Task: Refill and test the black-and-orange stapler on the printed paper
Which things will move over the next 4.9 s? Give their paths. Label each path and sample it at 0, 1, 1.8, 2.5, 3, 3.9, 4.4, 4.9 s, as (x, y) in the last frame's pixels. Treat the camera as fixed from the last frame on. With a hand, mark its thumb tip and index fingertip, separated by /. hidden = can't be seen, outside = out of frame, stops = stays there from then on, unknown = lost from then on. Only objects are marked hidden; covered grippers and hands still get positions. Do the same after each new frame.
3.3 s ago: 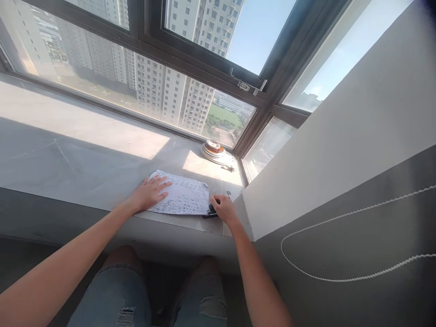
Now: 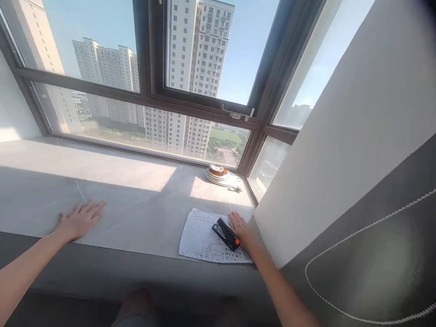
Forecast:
black-and-orange stapler: (226, 233) (155, 219) (201, 223) (202, 220) (201, 221) (205, 222) stops
printed white paper: (214, 238) (141, 226) (194, 229) stops
left hand: (103, 209)/(103, 201) (96, 204)/(102, 204) (180, 220)/(185, 212) (181, 223)/(186, 214) (177, 223)/(184, 212) (185, 224)/(187, 220) (185, 225)/(191, 223) (184, 224)/(185, 223)
right hand: (229, 222)/(226, 214) (169, 209)/(167, 201) (215, 216)/(209, 217) (208, 228)/(207, 216) (208, 225)/(213, 225) (206, 231)/(210, 223) stops

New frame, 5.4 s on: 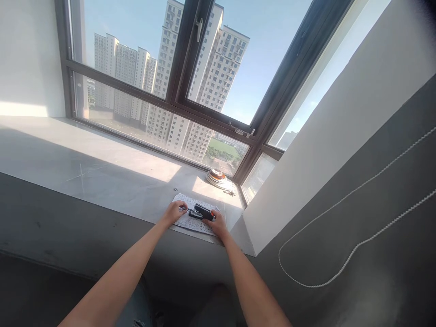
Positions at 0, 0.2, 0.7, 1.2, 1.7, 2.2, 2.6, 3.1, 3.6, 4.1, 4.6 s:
black-and-orange stapler: (202, 213) (202, 213) (203, 214) (199, 214) (197, 203) (194, 204) (199, 209) (203, 208) (203, 212) stops
left hand: (186, 211)/(187, 210) (186, 211)/(186, 210) (186, 211)/(185, 204) (185, 211)/(185, 205) (179, 192)/(186, 193) (183, 195)/(187, 196) (184, 196)/(186, 195) (206, 207)/(202, 205) (187, 199)/(186, 197) (158, 202)/(154, 196) (167, 193)/(174, 188)
right hand: (203, 220)/(207, 216) (203, 219)/(207, 215) (204, 220)/(208, 217) (199, 218)/(201, 214) (204, 208)/(198, 199) (198, 208)/(191, 203) (199, 213)/(200, 205) (203, 209)/(199, 205) (231, 207)/(228, 208) (231, 207)/(229, 208) (234, 215)/(234, 217)

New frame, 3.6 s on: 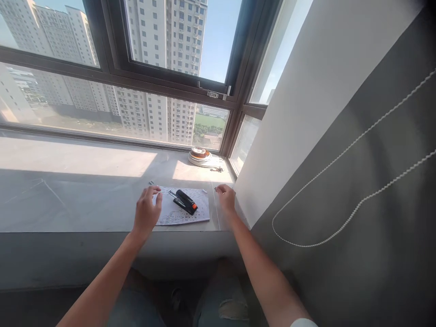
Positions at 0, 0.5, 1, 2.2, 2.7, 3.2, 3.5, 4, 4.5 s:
small strip of staples: (151, 183) (151, 183) (151, 183) (162, 191) hidden hidden hidden hidden hidden
left hand: (161, 196)/(160, 193) (131, 206)/(127, 200) (142, 192)/(150, 184) (163, 195)/(166, 192) (173, 204)/(176, 203) (172, 202)/(174, 202) (172, 202)/(174, 202) (173, 203)/(174, 202) (169, 213)/(173, 198)
right hand: (217, 189)/(214, 191) (219, 188)/(218, 189) (224, 194)/(224, 196) (188, 205)/(189, 195) (190, 207)/(185, 198) stops

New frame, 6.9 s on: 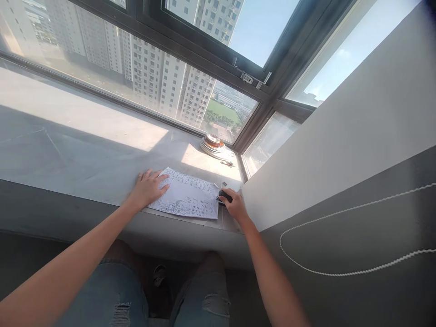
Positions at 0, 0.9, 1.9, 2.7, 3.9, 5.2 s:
black-and-orange stapler: (225, 197) (221, 199) (202, 190) (204, 193) (139, 182) (186, 189)
printed white paper: (185, 195) (185, 195) (185, 195) (201, 202) (126, 191) (180, 198)
left hand: (168, 185)/(168, 176) (168, 185)/(168, 177) (157, 174)/(159, 172) (84, 169)/(90, 162) (79, 170)/(92, 164) (173, 184)/(178, 180)
right hand: (220, 196)/(219, 192) (218, 199)/(214, 194) (202, 194)/(203, 182) (214, 187)/(209, 182) (157, 176)/(147, 173) (189, 193)/(188, 183)

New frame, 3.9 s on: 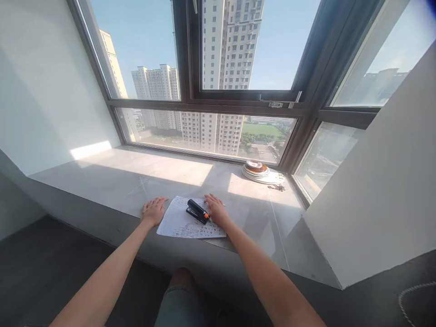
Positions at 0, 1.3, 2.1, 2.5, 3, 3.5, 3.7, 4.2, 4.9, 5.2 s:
black-and-orange stapler: (198, 212) (237, 216) (241, 218) (241, 219) (249, 213) (239, 216) stops
printed white paper: (191, 220) (234, 226) stops
left hand: (162, 205)/(168, 199) (224, 213)/(229, 208) (223, 204)/(230, 206) (219, 201)/(229, 205) (220, 199)/(226, 200) (224, 204)/(230, 206) (226, 206)/(228, 207) (219, 209)/(220, 207) (259, 223)/(250, 230) (238, 206)/(233, 207)
right hand: (210, 206)/(203, 204) (242, 222)/(239, 211) (255, 217)/(246, 214) (252, 218)/(245, 213) (253, 221)/(252, 212) (250, 227)/(240, 223) (251, 227)/(240, 222) (246, 224)/(246, 218) (248, 225)/(243, 213) (255, 220)/(250, 211)

